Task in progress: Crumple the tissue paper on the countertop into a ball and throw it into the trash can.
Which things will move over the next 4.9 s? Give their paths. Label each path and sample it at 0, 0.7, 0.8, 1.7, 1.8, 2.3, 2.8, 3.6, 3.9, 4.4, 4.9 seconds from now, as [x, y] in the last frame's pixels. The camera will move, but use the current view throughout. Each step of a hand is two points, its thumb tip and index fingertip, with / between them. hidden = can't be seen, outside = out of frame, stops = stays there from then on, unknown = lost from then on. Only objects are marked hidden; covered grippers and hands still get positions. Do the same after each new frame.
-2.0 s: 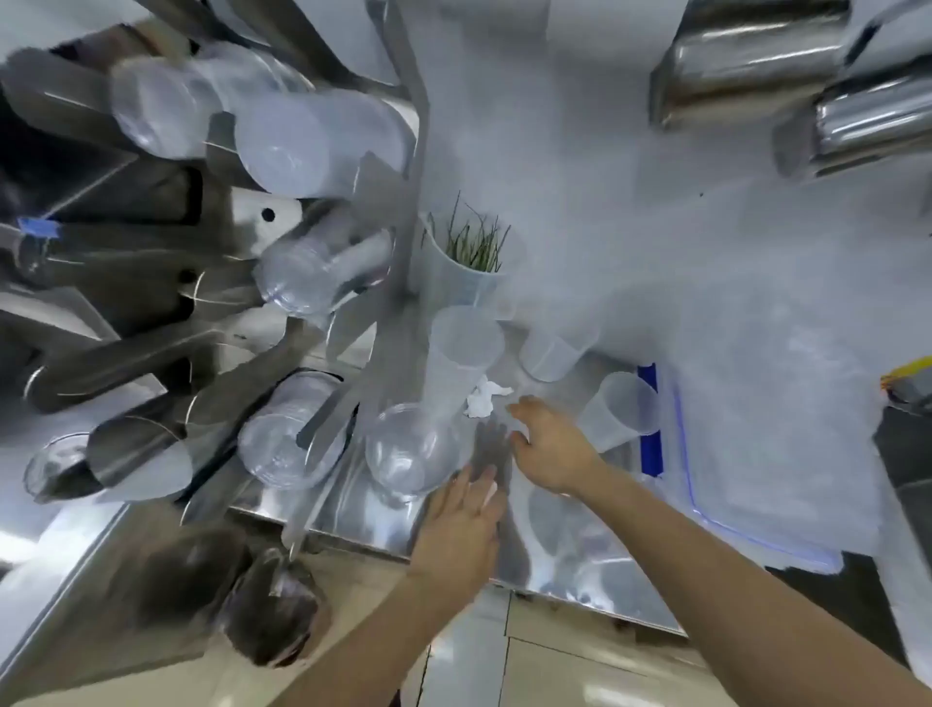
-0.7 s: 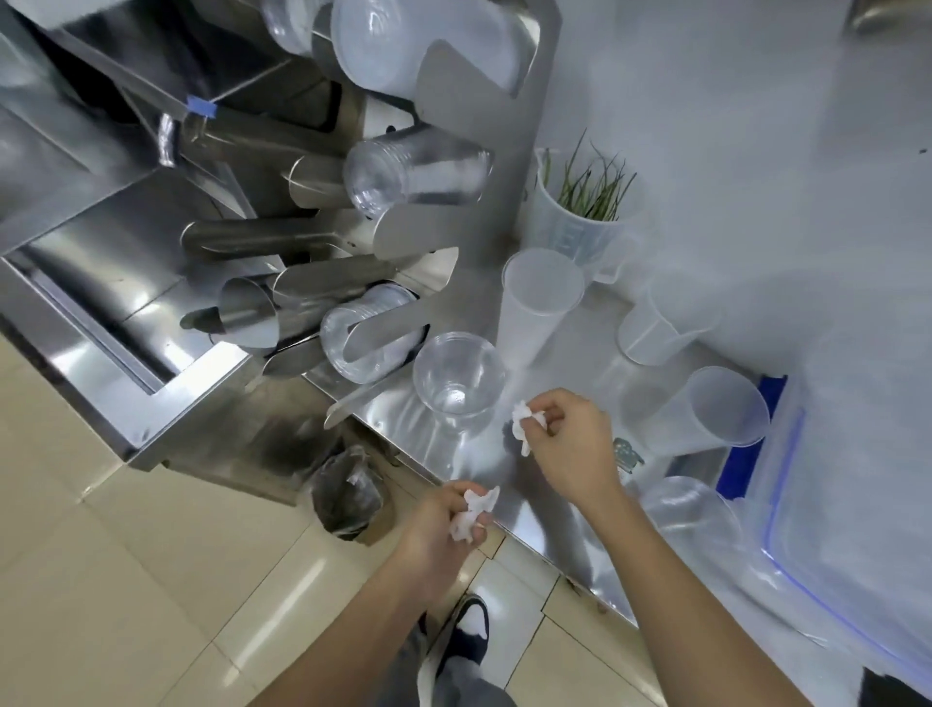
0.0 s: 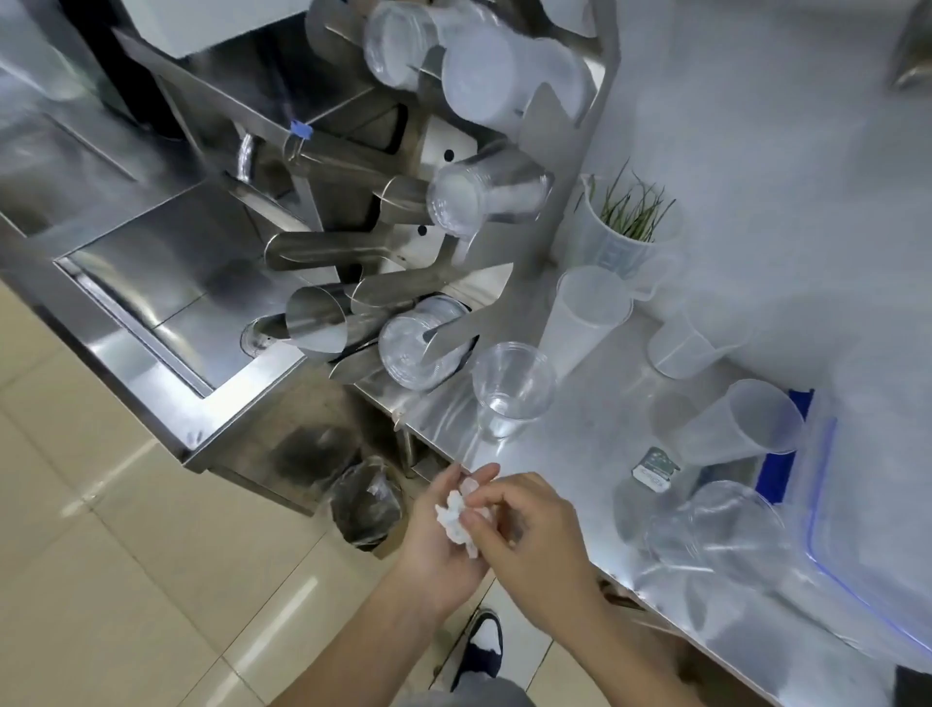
crumpled white tissue: [456, 519] [471, 494] [473, 496] [456, 503] [454, 503] [401, 512] [320, 581] [351, 579] [366, 550] [366, 503] [366, 503]
crumpled white tissue: [465, 513] [476, 488] [476, 486] [465, 494] [461, 495] [387, 496] [270, 552] [297, 539] [318, 523] [314, 486] [314, 486]
small printed paper wrapper: [655, 469] [655, 469] [655, 469] [609, 483] [606, 483] [583, 487] [432, 523] [380, 535] [371, 518] hidden hidden
left hand: [470, 463]/[500, 476] [490, 452]/[499, 470] [488, 453]/[494, 467] [469, 454]/[496, 459] [464, 457]/[494, 458] [385, 471]/[419, 468] [257, 540]/[297, 531] [322, 551]/[324, 548] [334, 522]/[332, 536] [325, 532]/[332, 526] [328, 525]/[332, 505]
right hand: [465, 518]/[461, 501] [493, 500]/[473, 473] [544, 476]/[535, 446] [619, 502]/[605, 481] [620, 500]/[604, 480] [580, 482]/[570, 479] [421, 511]/[414, 528] [368, 520]/[374, 526] [360, 502]/[367, 513] [386, 532]/[378, 535] [363, 528]/[372, 507]

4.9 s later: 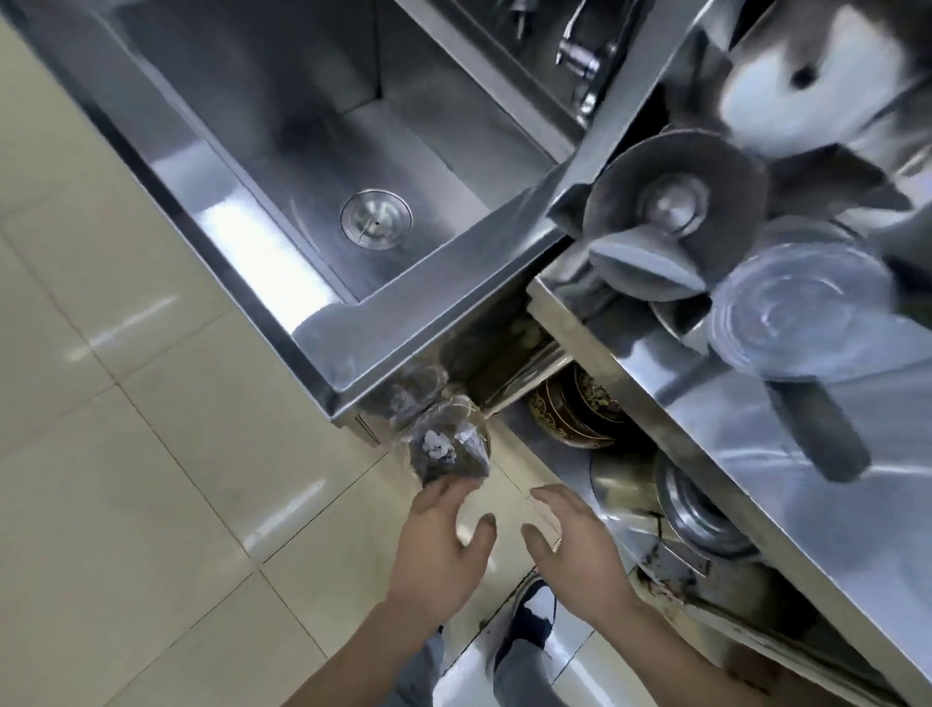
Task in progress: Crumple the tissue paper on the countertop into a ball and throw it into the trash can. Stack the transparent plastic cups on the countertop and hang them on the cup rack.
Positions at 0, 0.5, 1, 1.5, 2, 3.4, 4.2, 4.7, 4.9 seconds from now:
left hand: [487, 518]/[485, 485] [755, 615]/[737, 517] outside outside outside outside outside unknown
right hand: [526, 527]/[529, 494] [772, 634]/[799, 543] outside outside outside outside outside outside outside

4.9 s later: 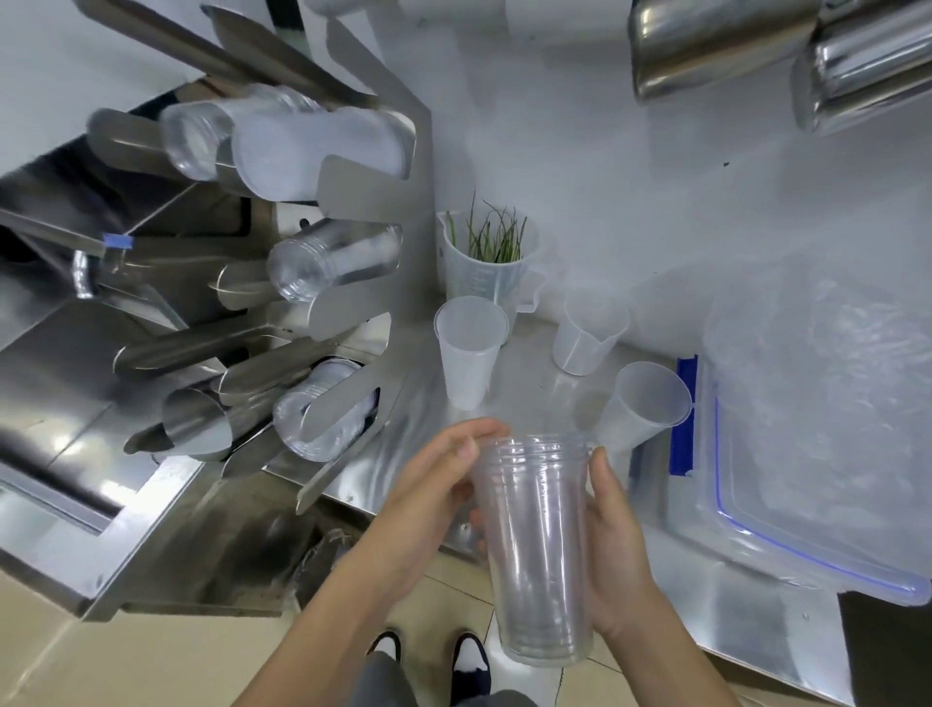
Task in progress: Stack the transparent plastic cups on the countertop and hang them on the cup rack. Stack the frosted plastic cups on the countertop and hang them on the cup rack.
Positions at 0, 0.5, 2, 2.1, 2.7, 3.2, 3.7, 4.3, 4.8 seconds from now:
transparent plastic cup: [536, 539] [386, 493] [264, 351] [270, 343] [275, 313] [293, 283] [309, 265] stops
transparent plastic cup: [539, 557] [379, 511] [253, 363] [259, 355] [265, 325] [287, 291] [303, 270] stops
left hand: [486, 437]/[504, 429] [320, 438]/[381, 437] [118, 420]/[240, 362] [122, 402]/[239, 353] [112, 368]/[236, 336] [203, 344]/[194, 344] [217, 325]/[247, 284] [237, 357]/[253, 313] [315, 400]/[315, 317]
right hand: [576, 444]/[485, 455] [383, 425]/[390, 388] [301, 239]/[311, 228] [303, 234]/[313, 223] [297, 248]/[304, 224] [307, 268]/[296, 254] [301, 277]/[278, 275] [307, 299]/[284, 286] [424, 391]/[435, 347]

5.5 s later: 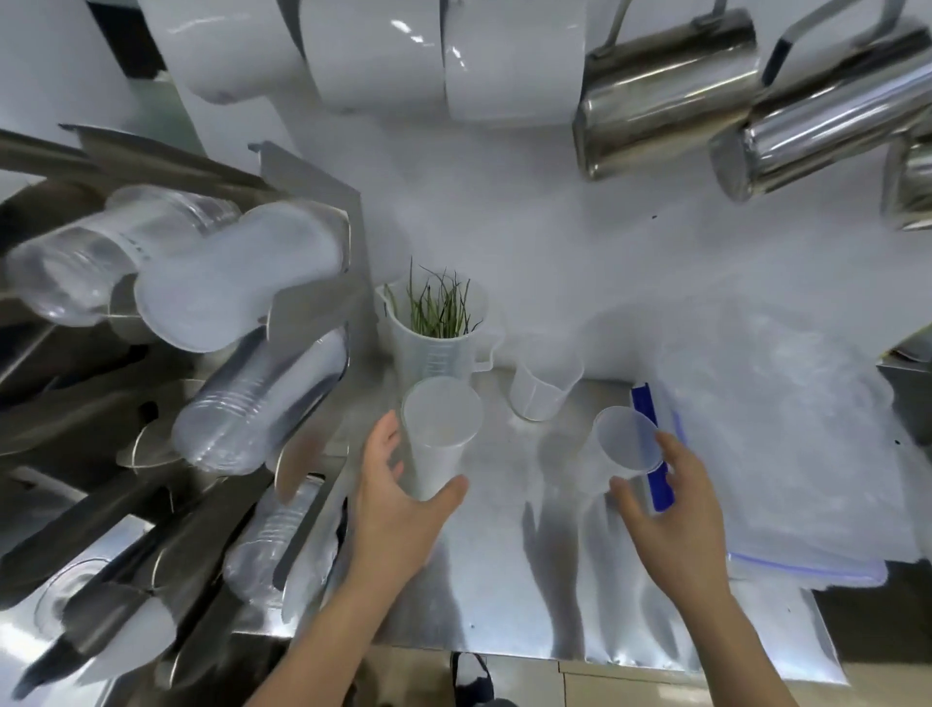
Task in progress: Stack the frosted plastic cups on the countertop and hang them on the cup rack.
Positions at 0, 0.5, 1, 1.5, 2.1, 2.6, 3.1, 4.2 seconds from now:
frosted plastic cup: [440, 431] [445, 415] [442, 428] [417, 475] [390, 598] outside outside outside
frosted plastic cup: [619, 450] [618, 440] [609, 449] [602, 457] [542, 548] [452, 671] outside [256, 634]
left hand: [469, 480]/[401, 410] [486, 441]/[426, 392] [481, 454]/[424, 405] [459, 506]/[409, 440] [443, 648]/[393, 522] outside/[378, 609] outside/[373, 678] [129, 624]/[269, 550]
right hand: [615, 483]/[651, 433] [597, 466]/[641, 400] [587, 465]/[632, 397] [561, 495]/[612, 406] outside/[728, 511] outside/[545, 549] outside/[368, 538] [201, 613]/[264, 470]

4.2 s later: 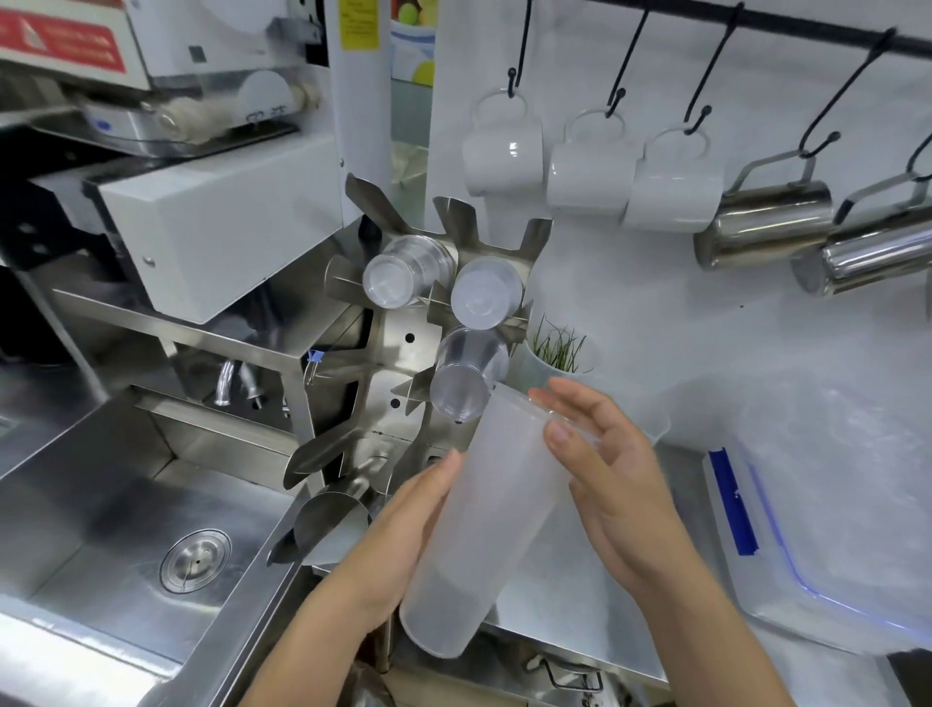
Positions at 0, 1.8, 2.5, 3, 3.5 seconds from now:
frosted plastic cup: [485, 528] [445, 368] [449, 353] [440, 301] [456, 274]
frosted plastic cup: [495, 507] [454, 350] [456, 337] [449, 290] [463, 265]
right hand: [544, 433]/[544, 384] [531, 245]/[508, 231] [534, 236]/[505, 225] [506, 287]/[498, 264] [481, 286]/[483, 269]

